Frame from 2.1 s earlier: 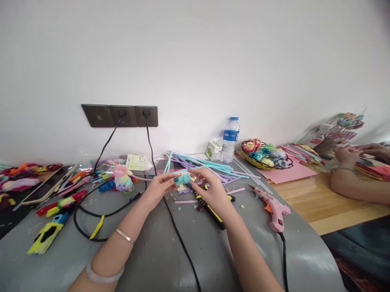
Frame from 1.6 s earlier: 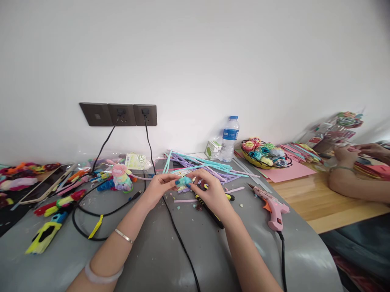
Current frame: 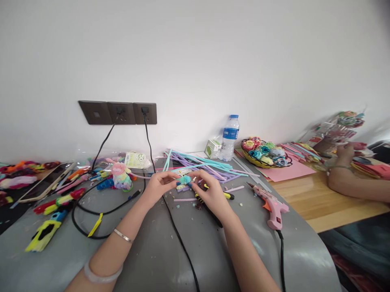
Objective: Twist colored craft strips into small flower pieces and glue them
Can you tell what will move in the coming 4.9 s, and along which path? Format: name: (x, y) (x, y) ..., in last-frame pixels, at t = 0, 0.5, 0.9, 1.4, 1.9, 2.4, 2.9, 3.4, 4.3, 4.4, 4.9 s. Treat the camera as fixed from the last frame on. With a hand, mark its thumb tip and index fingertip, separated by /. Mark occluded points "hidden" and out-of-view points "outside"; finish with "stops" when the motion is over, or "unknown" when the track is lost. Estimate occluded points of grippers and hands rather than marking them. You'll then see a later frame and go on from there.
teal pipe-cleaner flower piece: (185, 180) (176, 174) (177, 174) (176, 173) (174, 173) (172, 170) (175, 174) (176, 180) stops
left hand: (180, 182)/(179, 179) (171, 178)/(171, 175) (172, 176)/(172, 176) (170, 176)/(172, 175) (169, 176)/(169, 172) (167, 173)/(166, 171) (169, 177)/(170, 176) (171, 181)/(173, 182) (178, 183)/(182, 170) (177, 181)/(181, 167) (172, 179)/(180, 171)
right hand: (192, 183)/(188, 177) (205, 173)/(202, 178) (209, 171)/(206, 178) (209, 171)/(205, 179) (207, 172)/(204, 181) (207, 172)/(204, 181) (209, 172)/(204, 178) (201, 178)/(194, 175) (193, 184)/(189, 182) (192, 185)/(189, 183) (202, 179)/(200, 178)

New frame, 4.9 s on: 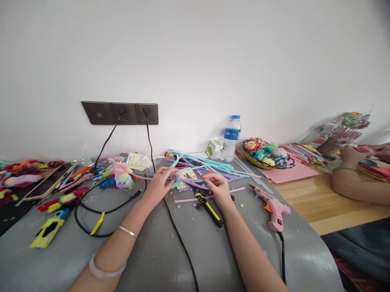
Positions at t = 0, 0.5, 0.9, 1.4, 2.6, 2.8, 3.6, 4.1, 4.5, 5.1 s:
bunch of purple pipe cleaners: (193, 182) (192, 168) (176, 151) (185, 151) (196, 156) (194, 158) (192, 151) (185, 166) (188, 176) (189, 176)
left hand: (173, 179)/(181, 171) (169, 172)/(174, 176) (157, 162)/(160, 168) (174, 170)/(174, 178) (184, 180)/(189, 183) (187, 183)/(190, 187) (179, 175)/(181, 179) (182, 177)/(182, 182) (194, 185)/(193, 191) (196, 187)/(198, 192)
right hand: (203, 179)/(201, 178) (215, 172)/(211, 172) (197, 167)/(194, 164) (180, 160)/(173, 161) (182, 163)/(182, 163) (181, 165)/(179, 167) (197, 151)/(189, 150) (187, 160)/(184, 159) (185, 159)/(184, 158) (184, 161)/(184, 159)

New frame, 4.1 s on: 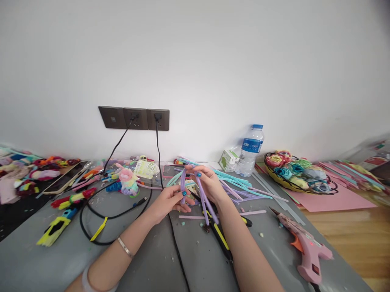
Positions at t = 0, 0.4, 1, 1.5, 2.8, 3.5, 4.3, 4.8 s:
yellow and black wire cutters: (214, 225) (214, 225) (214, 225) (214, 225) (214, 225) (214, 225) (214, 225) (260, 211)
bunch of purple pipe cleaners: (193, 178) (195, 191) (197, 191) (192, 192) (194, 183) (195, 189) (181, 174) (181, 172)
left hand: (189, 191)/(189, 195) (201, 203)/(200, 208) (204, 206)/(206, 210) (200, 204)/(201, 207) (195, 195)/(185, 208) (193, 197)/(183, 209) (179, 182)/(172, 193) (177, 182)/(169, 193)
right hand: (196, 172)/(193, 170) (194, 171)/(193, 169) (192, 173)/(193, 170) (189, 173)/(191, 171) (190, 180)/(187, 186) (198, 166)/(199, 183) (218, 227)/(220, 207) (272, 215)/(237, 211)

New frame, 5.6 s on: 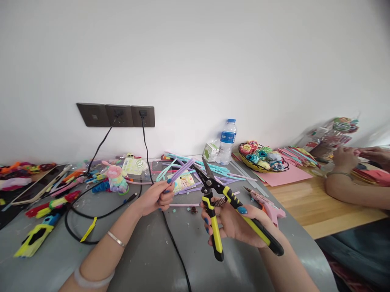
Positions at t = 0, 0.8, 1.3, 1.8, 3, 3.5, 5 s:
yellow and black wire cutters: (224, 207) (230, 206) (223, 205) (218, 209) (225, 210) (226, 214) (217, 209)
bunch of purple pipe cleaners: (180, 172) (179, 171) (184, 175) (182, 175) (184, 180) (184, 183) (173, 174)
left hand: (174, 180)/(166, 192) (172, 179)/(165, 192) (176, 184)/(168, 196) (175, 183)/(166, 195) (174, 186)/(163, 200) (174, 189)/(161, 201) (170, 183)/(164, 189)
right hand: (240, 212)/(205, 206) (245, 213)/(217, 206) (233, 217)/(208, 204) (216, 221)/(208, 213) (240, 227)/(213, 213) (226, 232)/(212, 220) (208, 186)/(204, 189)

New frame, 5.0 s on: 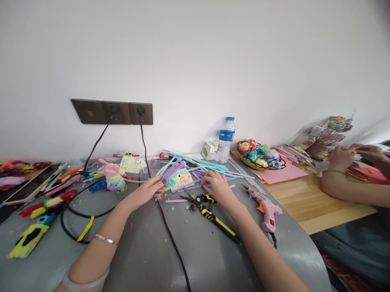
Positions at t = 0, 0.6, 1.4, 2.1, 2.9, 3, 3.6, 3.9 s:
bunch of purple pipe cleaners: (171, 172) (175, 181) (165, 201) stops
purple pipe cleaner: hidden hidden (188, 174) (176, 182) (175, 193) (175, 193) (194, 187) (193, 198)
left hand: (168, 181)/(162, 188) (170, 187)/(174, 184) (164, 180)/(167, 172) (173, 182)/(173, 177) (174, 182)/(170, 182) (174, 182)/(170, 183) (180, 185)/(173, 187) (187, 211)/(189, 214)

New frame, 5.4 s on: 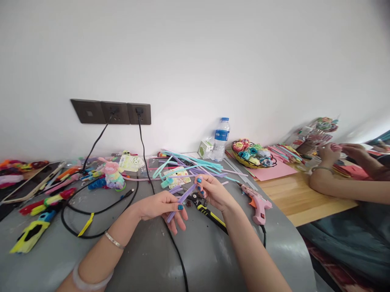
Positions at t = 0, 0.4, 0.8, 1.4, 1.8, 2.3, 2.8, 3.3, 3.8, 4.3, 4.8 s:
purple pipe cleaner: (183, 199) (162, 171) (160, 167) (174, 177) (178, 186) (178, 184) (166, 170) (166, 169) (174, 177) (175, 181) (172, 178)
purple pipe cleaner: hidden hidden (213, 148) (199, 175) (197, 169) (199, 169) (185, 167) (183, 151) (185, 158) (184, 161) (180, 159)
left hand: (185, 204)/(184, 219) (168, 180)/(171, 185) (166, 175)/(170, 180) (179, 186)/(183, 187) (185, 192)/(186, 198) (184, 191)/(182, 200) (175, 178)/(173, 183) (174, 178)/(174, 183) (181, 186)/(180, 192) (184, 191)/(183, 196) (180, 191)/(178, 196)
right hand: (194, 179)/(194, 185) (197, 175)/(194, 175) (214, 150)/(212, 151) (204, 162)/(207, 161) (200, 162)/(205, 163) (203, 165)/(200, 169) (190, 166)/(187, 176) (192, 168)/(188, 171) (186, 170)/(182, 171) (182, 173)/(180, 174) (181, 180)/(180, 179)

